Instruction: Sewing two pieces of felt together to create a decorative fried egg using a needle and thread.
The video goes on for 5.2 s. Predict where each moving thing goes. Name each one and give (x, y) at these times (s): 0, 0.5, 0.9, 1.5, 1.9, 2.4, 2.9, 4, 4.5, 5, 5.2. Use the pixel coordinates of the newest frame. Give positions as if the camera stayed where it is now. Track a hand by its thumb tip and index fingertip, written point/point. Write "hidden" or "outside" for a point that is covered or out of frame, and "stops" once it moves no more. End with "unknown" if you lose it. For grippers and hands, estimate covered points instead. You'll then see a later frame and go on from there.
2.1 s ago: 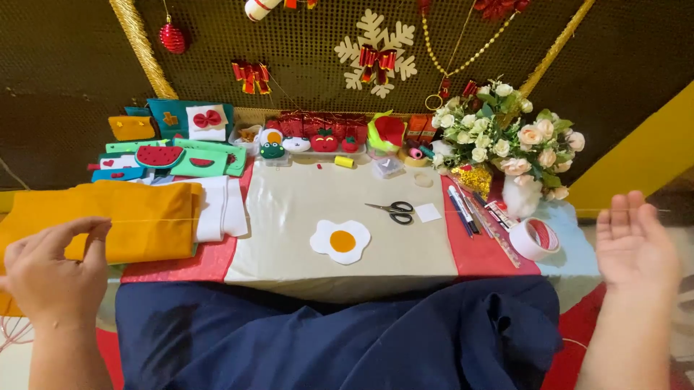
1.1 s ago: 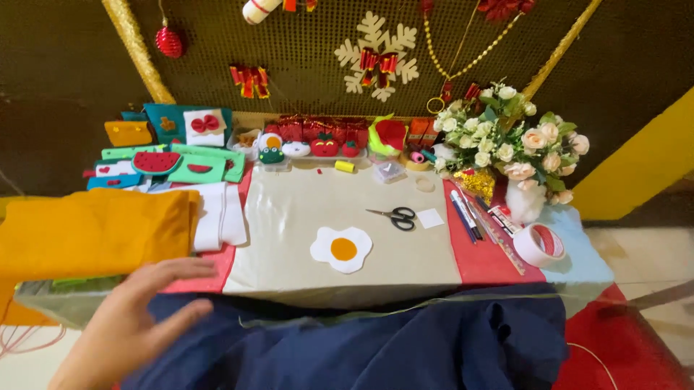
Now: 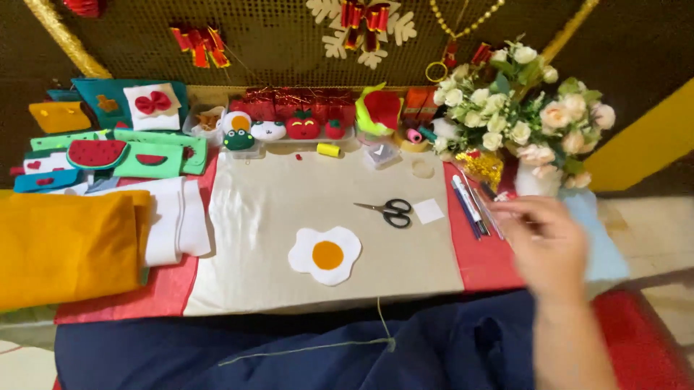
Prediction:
sewing needle with yellow thread: (485, 206) (398, 209) (402, 213) (409, 218) (401, 207) (412, 218) (412, 217) (413, 207) stops
left hand: (653, 332)/(637, 265) (339, 276)/(344, 237) (344, 276)/(342, 235) (347, 279)/(346, 239) (348, 279)/(345, 239) (348, 278)/(345, 238) (348, 279)/(345, 239) (328, 289)/(332, 250) (328, 287)/(332, 249) (329, 289)/(332, 248) (328, 286)/(313, 235)
right hand: (517, 211)/(521, 200) (414, 213)/(399, 207) (540, 243)/(531, 235) (428, 223)/(412, 221) (411, 210)/(400, 207) (428, 225)/(413, 224) (426, 224)/(412, 222) (348, 258)/(359, 248) (343, 250)/(359, 235) (342, 248)/(348, 243) (347, 245)/(359, 233)

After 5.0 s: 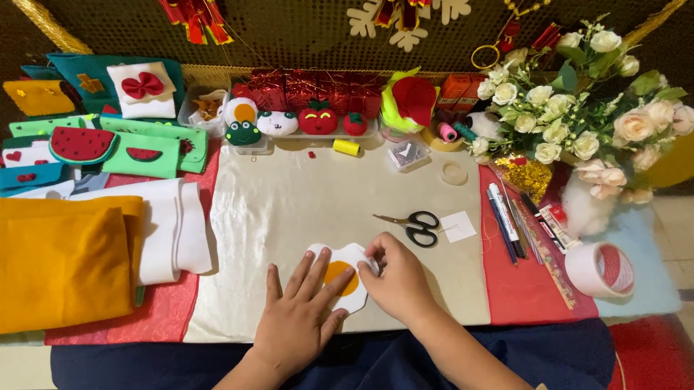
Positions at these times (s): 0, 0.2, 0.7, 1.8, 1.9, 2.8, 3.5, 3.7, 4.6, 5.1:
white and yellow felt fried egg: (343, 277) (343, 277) (382, 271) (393, 302) (393, 304) (402, 313) (402, 311) (392, 310) (384, 305) (365, 278)
left hand: (345, 312)/(352, 269) (345, 309)/(330, 253) (344, 288)/(336, 248) (363, 309)/(383, 292) (362, 311)/(383, 292) (361, 313)/(381, 334) (346, 300)/(334, 239) (344, 300)/(326, 233) (379, 332)/(384, 287) (360, 302)/(366, 261)
right hand: (361, 265)/(369, 260) (367, 262)/(382, 249) (425, 270)/(445, 251) (430, 301)/(452, 266) (430, 304)/(454, 268) (433, 311)/(462, 277) (432, 300)/(457, 267) (415, 316)/(439, 259) (400, 356)/(421, 248) (397, 281)/(409, 234)

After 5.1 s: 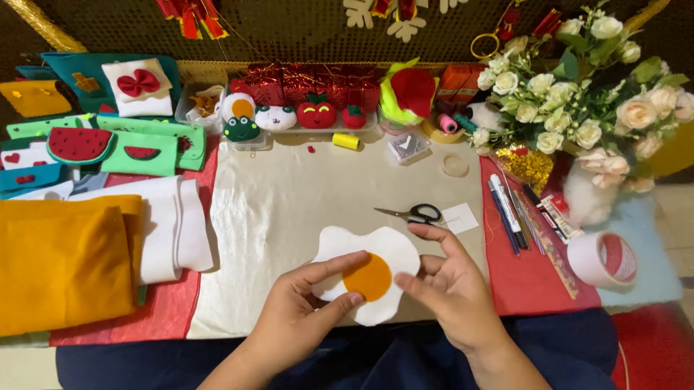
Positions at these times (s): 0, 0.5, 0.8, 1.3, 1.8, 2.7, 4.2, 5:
white and yellow felt fried egg: (367, 273) (327, 233) (327, 234) (325, 233) (321, 236) (317, 240) (317, 238) (304, 238)
left hand: (362, 296)/(367, 256) (324, 251)/(325, 222) (322, 253)/(324, 223) (321, 252)/(322, 220) (320, 252)/(319, 217) (303, 247)/(311, 221) (304, 249)/(313, 216) (300, 234)/(305, 221)
right hand: (398, 275)/(409, 227) (350, 204)/(355, 180) (274, 127)/(271, 104) (263, 107)/(273, 105) (331, 204)/(328, 209) (330, 219)/(333, 227) (321, 220)/(324, 224) (323, 223)/(316, 222)

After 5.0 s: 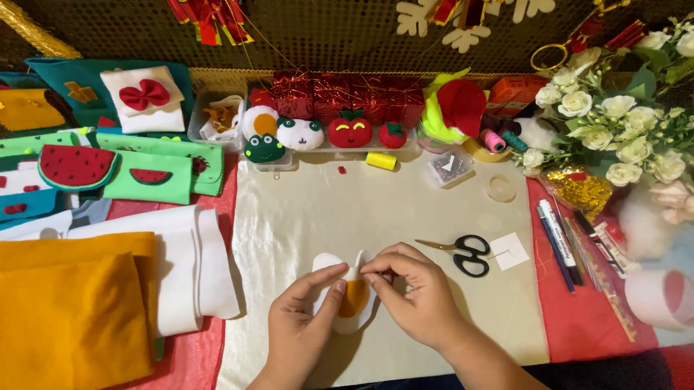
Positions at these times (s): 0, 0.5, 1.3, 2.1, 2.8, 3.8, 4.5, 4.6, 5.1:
white and yellow felt fried egg: (347, 292) (349, 311) (349, 315) (358, 308) (362, 311) (356, 291) (360, 297) (360, 297) (366, 282)
straight pin: (361, 273) (364, 280) (364, 285) (359, 284) (360, 290) (346, 270) (352, 272) (352, 272) (361, 254)
left hand: (341, 286)/(345, 269) (350, 296)/(354, 280) (354, 300)/(359, 286) (342, 299)/(328, 268) (330, 291)/(336, 295) (350, 297)/(338, 275) (355, 303)/(345, 274) (355, 303)/(346, 273) (362, 315)/(301, 244)
right hand: (369, 275)/(361, 273) (370, 283)/(372, 283) (394, 256)/(377, 296) (382, 290)/(392, 258) (384, 290)/(398, 259) (390, 273)/(407, 235) (395, 271)/(417, 225) (396, 271)/(416, 229) (389, 278)/(415, 217)

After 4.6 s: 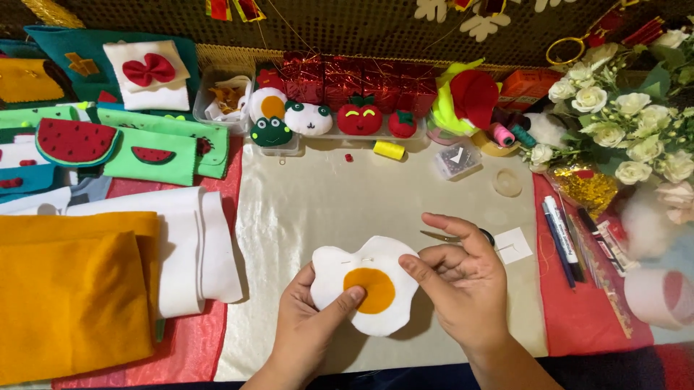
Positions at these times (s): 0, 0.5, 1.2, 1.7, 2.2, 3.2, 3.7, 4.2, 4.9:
white and yellow felt fried egg: (367, 285) (372, 271) (369, 307) (369, 301) (376, 279) (341, 275) stops
straight pin: (358, 260) (367, 242) hidden hidden hidden (337, 251) stops
small clear plastic pin box: (458, 159) (458, 159) (458, 159) (458, 159) (458, 159) (463, 161) (447, 173) (438, 170) (435, 165)
left hand: (361, 291)/(352, 261) (368, 303)/(307, 230) (365, 312)/(366, 303) (363, 303)/(365, 298) (339, 291)/(355, 287) (301, 274)/(322, 275) (298, 273)/(322, 276) (305, 275)/(324, 277) (315, 276)/(325, 279)
right hand: (405, 260)/(426, 219) (396, 267)/(423, 207) (381, 296)/(382, 286) (371, 300)/(374, 295) (392, 304)/(399, 283) (441, 171)/(477, 161) (443, 190)/(438, 181) (446, 190)/(429, 156) (447, 185)/(420, 160)

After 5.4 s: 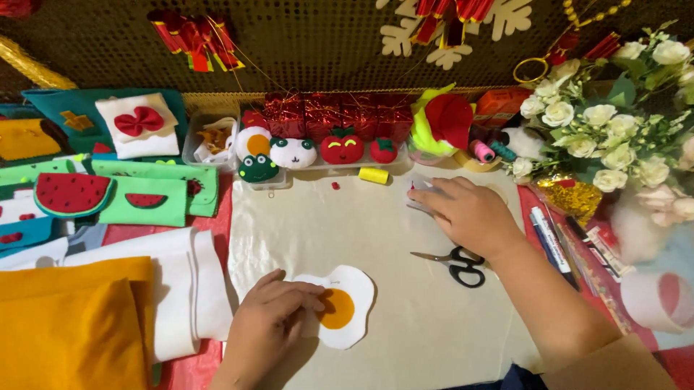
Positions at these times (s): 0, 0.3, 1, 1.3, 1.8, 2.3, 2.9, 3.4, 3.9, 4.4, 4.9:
white and yellow felt fried egg: (335, 307) (335, 307) (335, 307) (335, 307) (335, 307) (335, 307) (335, 307) (335, 307) (330, 311) (336, 321) (335, 315)
straight pin: hidden hidden hidden hidden hidden hidden hidden (410, 257) (358, 336) (375, 331) hidden
left hand: (304, 308)/(320, 314) (304, 308)/(320, 315) (304, 308)/(318, 311) (305, 308)/(317, 313) (303, 307)/(315, 312) (302, 310)/(316, 310) (304, 311)/(318, 314) (327, 318)/(300, 268) (314, 319)/(278, 275) (299, 293)/(294, 298) (362, 359)/(342, 330)
right hand: (435, 208)/(413, 197) (424, 214)/(421, 189) (434, 197)/(424, 178) (437, 192)/(429, 183) (432, 193)/(429, 190) (430, 191)/(426, 188) (426, 224)/(423, 224) (417, 263)/(413, 267) (357, 329)/(360, 333) (384, 318)/(380, 327) (410, 321)/(408, 323)

